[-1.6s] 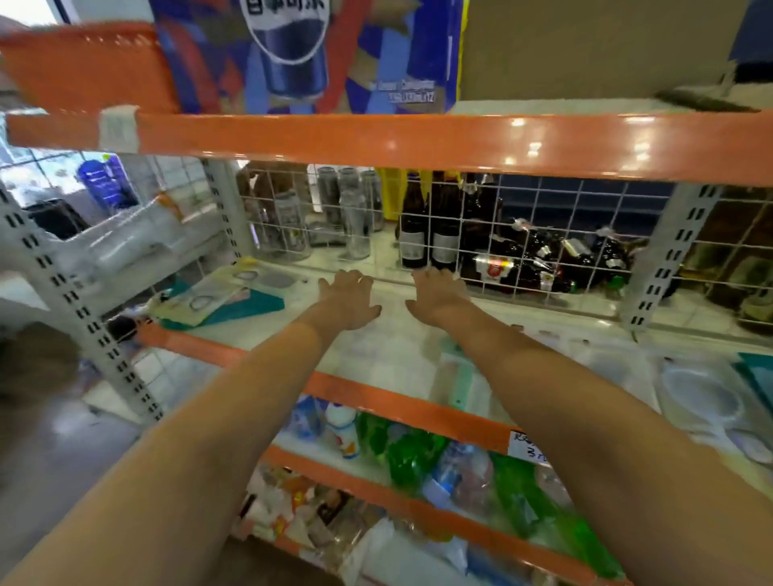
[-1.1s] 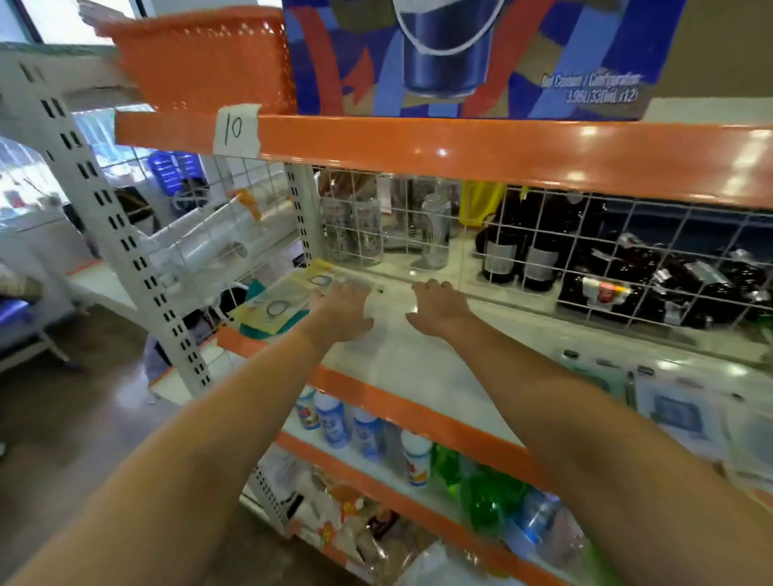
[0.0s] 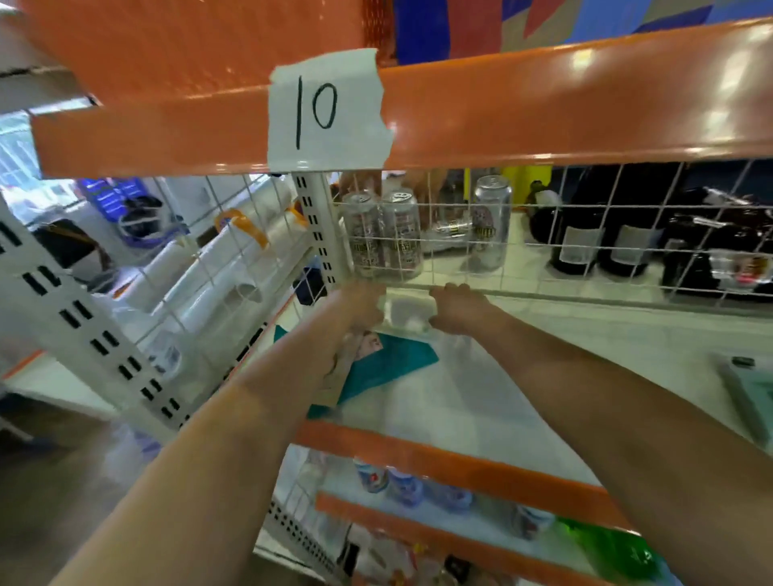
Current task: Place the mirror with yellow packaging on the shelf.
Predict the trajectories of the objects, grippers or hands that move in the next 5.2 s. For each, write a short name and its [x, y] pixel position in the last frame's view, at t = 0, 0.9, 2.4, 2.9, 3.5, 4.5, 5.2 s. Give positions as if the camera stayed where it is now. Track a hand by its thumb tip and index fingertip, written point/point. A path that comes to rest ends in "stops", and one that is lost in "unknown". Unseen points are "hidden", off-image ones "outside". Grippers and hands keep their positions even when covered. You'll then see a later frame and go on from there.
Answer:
mirror in yellow packaging: [396, 309] [396, 321] [517, 358] [702, 391] outside outside outside
left hand: [378, 308]/[379, 288] [415, 314]/[401, 294] [511, 331]/[519, 320] [683, 356]/[685, 348] outside outside outside
right hand: [432, 317]/[432, 290] [465, 326]/[473, 310] [605, 381]/[618, 359] outside outside outside outside

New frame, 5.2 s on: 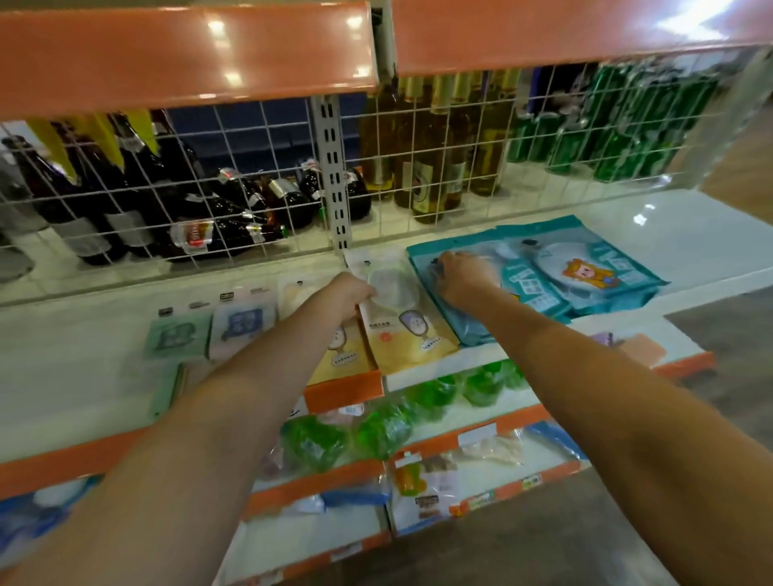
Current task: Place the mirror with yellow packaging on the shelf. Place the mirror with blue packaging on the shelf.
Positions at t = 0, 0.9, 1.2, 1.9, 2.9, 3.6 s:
left hand: [377, 296]/[365, 293] [365, 281]/[348, 260] [333, 288]/[314, 270] [132, 320]/[118, 297] outside outside
right hand: [440, 265]/[446, 257] [413, 266]/[409, 248] [370, 269]/[367, 249] [167, 310]/[172, 280] outside outside

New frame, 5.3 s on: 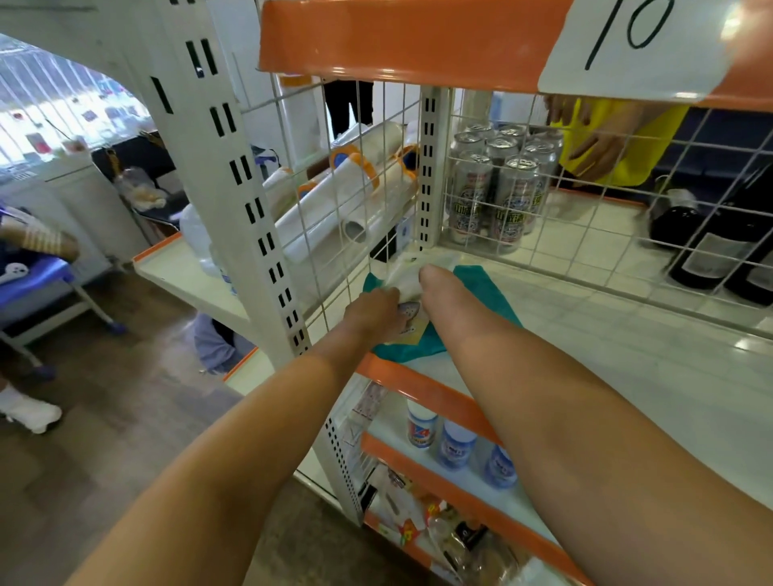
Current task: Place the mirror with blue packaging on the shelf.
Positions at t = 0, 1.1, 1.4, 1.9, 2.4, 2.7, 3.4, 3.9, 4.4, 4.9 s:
mirror in yellow packaging: hidden [522, 307] [616, 341] outside outside outside outside outside outside outside
left hand: [402, 307]/[388, 303] [471, 290]/[458, 285] [552, 312]/[537, 299] outside outside outside outside outside outside outside

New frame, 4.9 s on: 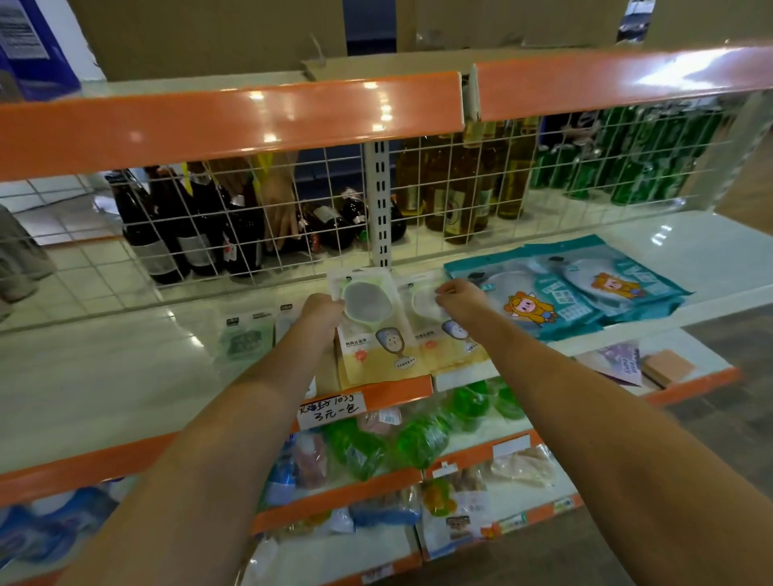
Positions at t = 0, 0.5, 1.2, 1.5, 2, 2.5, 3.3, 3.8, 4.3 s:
left hand: [346, 304]/[337, 310] [336, 314]/[332, 316] [353, 308]/[344, 298] [334, 329]/[326, 309] [187, 355]/[168, 327] outside outside outside outside
right hand: [441, 298]/[439, 292] [424, 305]/[417, 295] [398, 306]/[395, 288] [358, 317]/[354, 291] [215, 350]/[210, 316] [29, 411]/[36, 369] outside outside outside

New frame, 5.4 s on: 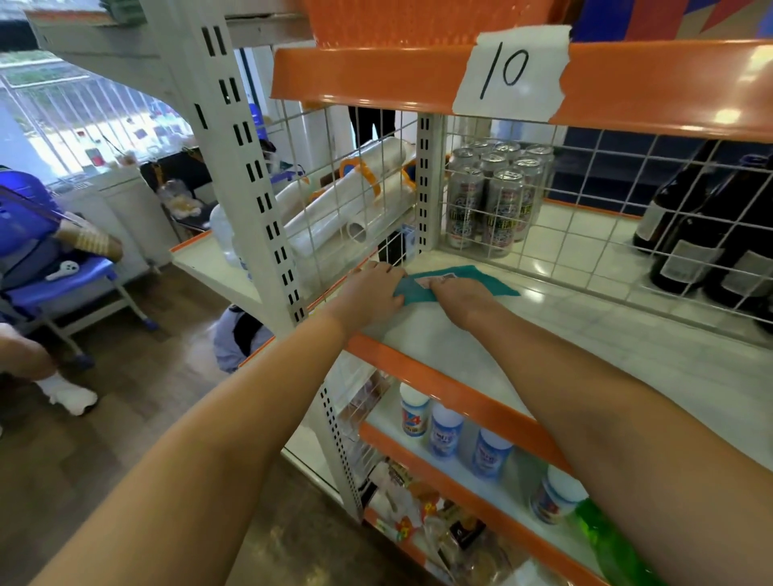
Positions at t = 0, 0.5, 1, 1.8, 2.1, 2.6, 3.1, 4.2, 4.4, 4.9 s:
mirror in teal-blue cartoon packaging: [449, 284] [494, 259] [554, 255] [743, 381] outside outside hidden hidden hidden hidden
left hand: [402, 292]/[402, 270] [419, 241]/[410, 233] [478, 293]/[468, 271] [612, 346]/[614, 323] outside outside outside unknown
right hand: [450, 294]/[432, 277] [513, 269]/[508, 261] [589, 251]/[592, 246] outside outside unknown

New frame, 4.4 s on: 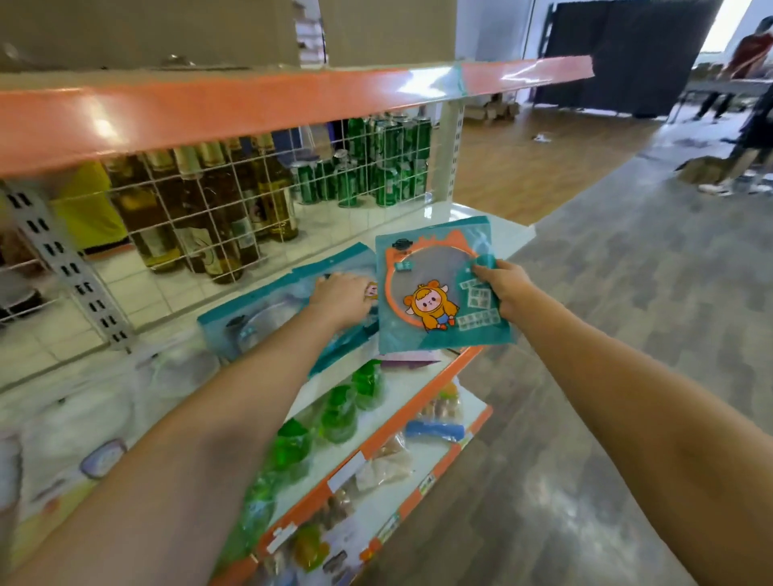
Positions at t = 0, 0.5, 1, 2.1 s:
mirror in teal-blue cartoon packaging: [441, 286] [383, 258] [361, 243] [361, 283]
left hand: [368, 294]/[363, 290] [321, 264]/[314, 256] [301, 251]/[290, 246] [303, 296]/[286, 293]
right hand: [468, 270]/[469, 272] [404, 235]/[405, 241] [375, 221]/[379, 223] [380, 259]/[383, 257]

